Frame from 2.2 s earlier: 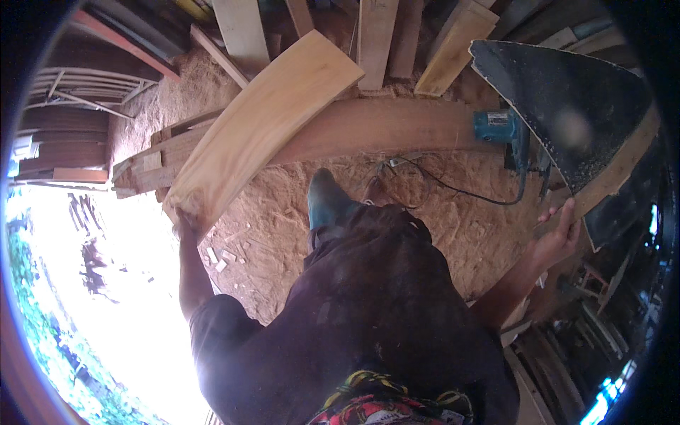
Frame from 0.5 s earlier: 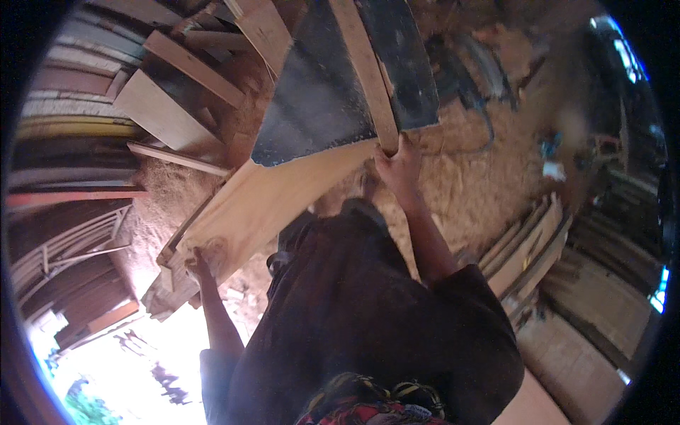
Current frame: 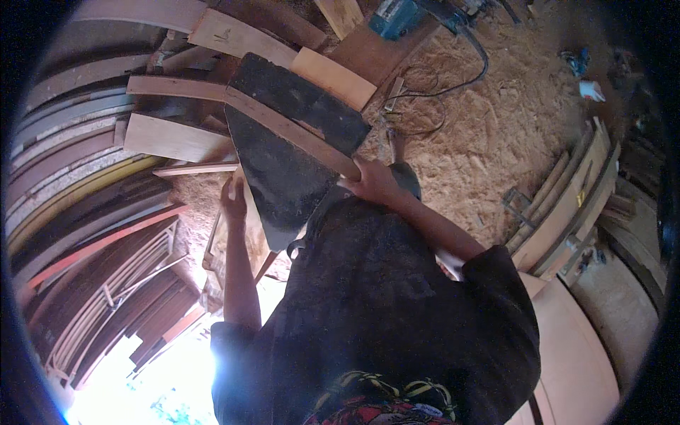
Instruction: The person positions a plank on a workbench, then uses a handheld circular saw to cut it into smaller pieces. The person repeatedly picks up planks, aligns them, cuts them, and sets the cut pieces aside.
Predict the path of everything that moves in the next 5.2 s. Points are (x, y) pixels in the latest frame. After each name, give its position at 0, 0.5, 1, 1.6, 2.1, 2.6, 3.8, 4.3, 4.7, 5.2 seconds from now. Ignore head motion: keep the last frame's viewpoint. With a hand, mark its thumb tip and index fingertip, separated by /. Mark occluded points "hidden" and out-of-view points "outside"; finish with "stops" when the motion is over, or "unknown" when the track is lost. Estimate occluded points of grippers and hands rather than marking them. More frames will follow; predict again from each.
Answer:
left hand: (232, 186)/(227, 182) (240, 171)/(235, 164) (245, 171)/(237, 164) (245, 168)/(236, 163) (243, 168)/(234, 162) (246, 168)/(237, 162) stops
right hand: (336, 186)/(351, 167) (325, 167)/(343, 159) (326, 167)/(344, 160) (327, 167)/(345, 160) (325, 167)/(343, 158) (326, 167)/(344, 159) (329, 156)/(340, 171) stops

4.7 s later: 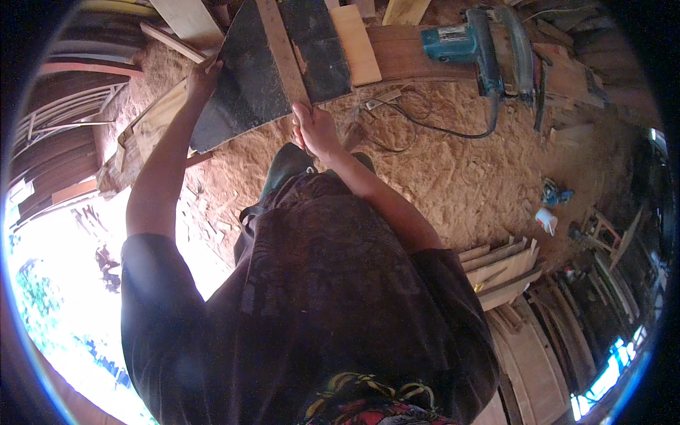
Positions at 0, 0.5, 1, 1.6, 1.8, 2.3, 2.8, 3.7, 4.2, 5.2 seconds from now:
blue circular saw: (478, 51) (478, 51) (478, 51) (478, 51) (478, 51) (478, 51) (478, 51) (478, 51) (478, 40) (316, 132)
left hand: (221, 61)/(216, 54) (225, 64)/(220, 55) (218, 65)/(213, 57) (219, 63)/(216, 53) (221, 61)/(218, 51) (222, 64)/(218, 54) (221, 67)/(216, 54) (284, 112)/(255, 58) (290, 111)/(261, 55) (300, 103)/(269, 49)
right hand: (295, 105)/(298, 123) (297, 109)/(297, 126) (294, 109)/(294, 129) (293, 106)/(297, 128) (291, 110)/(299, 126) (291, 115)/(296, 121) (290, 118)/(289, 122) (438, 62)/(461, 53) (480, 41)/(489, 45) (331, 158)/(346, 143)

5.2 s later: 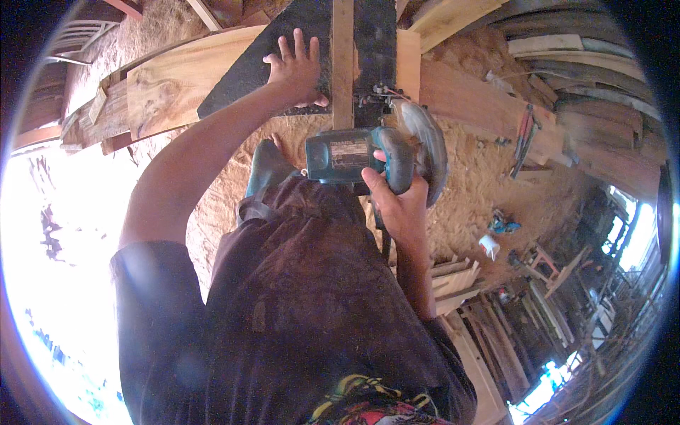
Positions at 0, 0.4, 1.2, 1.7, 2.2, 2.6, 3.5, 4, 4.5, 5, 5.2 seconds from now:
black saw guide with wooden strip: (319, 58) (321, 56) (325, 53) (325, 53) (325, 52) (323, 50) (316, 34) (318, 75) (316, 64) (318, 50) (318, 51)
blue circular saw: (382, 152) (381, 145) (384, 123) (383, 108) (382, 94) (383, 78) (383, 41) (381, 9) (431, 18) (501, 103) (501, 104)
left hand: (323, 102)/(313, 37) (322, 105)/(313, 40) (318, 103)/(315, 43) (302, 91)/(317, 47) (313, 97)/(318, 53) (314, 101)/(317, 54) (320, 117)/(313, 72) (317, 110)/(316, 52) (314, 110)/(311, 48) (309, 111)/(307, 49) (307, 115)/(303, 49)
right hand: (369, 174)/(380, 161) (366, 168)/(375, 169) (368, 141)/(378, 142) (367, 126)/(379, 124) (366, 109)/(380, 108) (367, 90)/(381, 91) (366, 43)/(380, 47) outside (441, 18)/(446, 17) (499, 103)/(506, 108) (498, 102)/(507, 108)

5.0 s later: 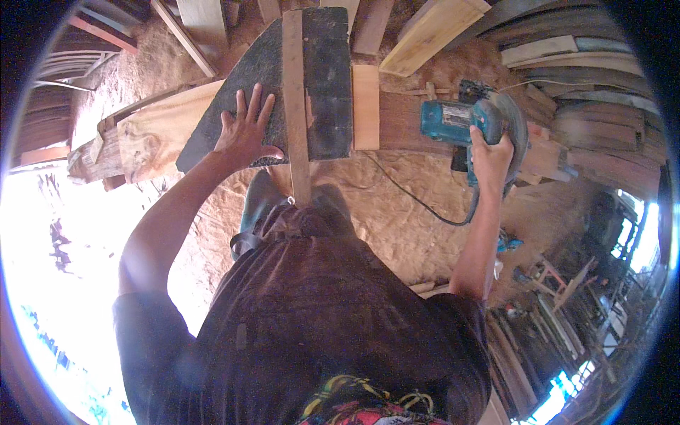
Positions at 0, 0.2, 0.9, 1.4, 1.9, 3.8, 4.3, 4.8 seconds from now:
thick light wooden plank: (178, 122) (178, 122) (178, 122) (178, 122) (178, 122) (236, 109) (236, 97) (253, 98)
black saw guide with wooden strip: (282, 93) (282, 94) (282, 92) (284, 86) (281, 87) (522, 278) (526, 261) (524, 267)
blue circular saw: (478, 125) (478, 127) (469, 124) (473, 150) stops
small rectangular wood offcut: (365, 107) (365, 107) (365, 107) (370, 101) (104, 214) hidden hidden hidden
left hand: (278, 155)/(270, 94) (277, 158)/(267, 94) (275, 154)/(264, 95) (276, 150)/(266, 90) (278, 148)/(273, 116) (194, 134)/(215, 100) (159, 124)/(171, 84) (190, 89)/(205, 65)
right hand: (473, 127)/(483, 132) (472, 126)/(484, 131) (456, 121)/(483, 117) (369, 124)/(379, 122) (151, 222)/(145, 188) (467, 292)/(464, 289) (481, 282)/(475, 280) (483, 297)/(473, 292)

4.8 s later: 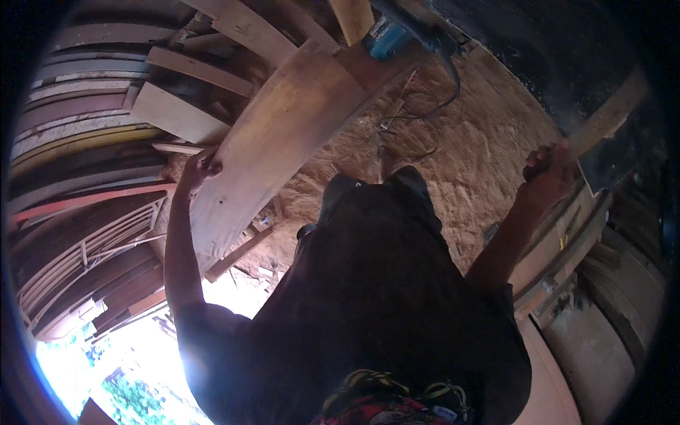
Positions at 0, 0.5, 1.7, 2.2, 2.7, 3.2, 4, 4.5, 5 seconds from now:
thick light wooden plank: (266, 143) (270, 158) (208, 199) stops
black saw guide with wooden strip: (568, 74) (440, 78) (292, 122) stops
left hand: (221, 170)/(220, 150) (254, 141)/(254, 133) (252, 132)/(246, 126) (252, 133)/(245, 127) (254, 129)/(246, 122) (250, 129)/(244, 122) (252, 131)/(245, 125) (252, 131)/(248, 124) (256, 128)/(249, 120)
right hand: (565, 142)/(554, 146) (476, 149)/(464, 160) (327, 158)/(336, 170) (331, 160)/(332, 166) (333, 170)/(333, 162) (326, 156)/(337, 170) (327, 155)/(335, 168) (328, 160)/(336, 170) (334, 168)/(332, 160)

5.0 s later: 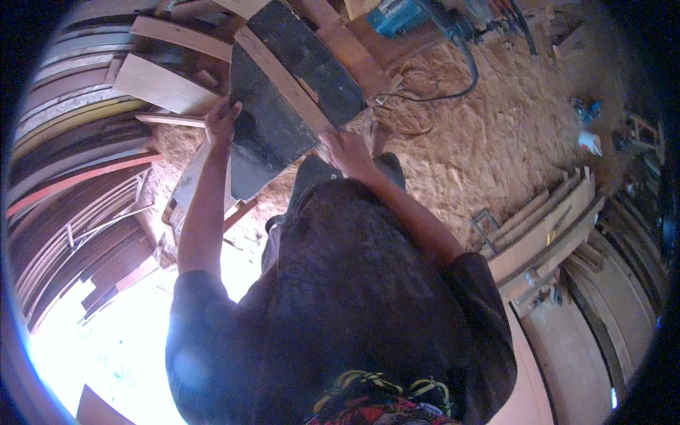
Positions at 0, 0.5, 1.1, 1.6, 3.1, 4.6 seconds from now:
left hand: (241, 103)/(234, 93) (238, 104)/(231, 95) (238, 105)/(233, 96) (240, 106)/(233, 97) (237, 106)/(230, 97) (311, 139)/(261, 93)
right hand: (324, 148)/(321, 140) (320, 136)/(327, 149) (322, 137)/(327, 151) (323, 144)/(326, 146) (322, 144)/(324, 144) (383, 99)/(386, 93)

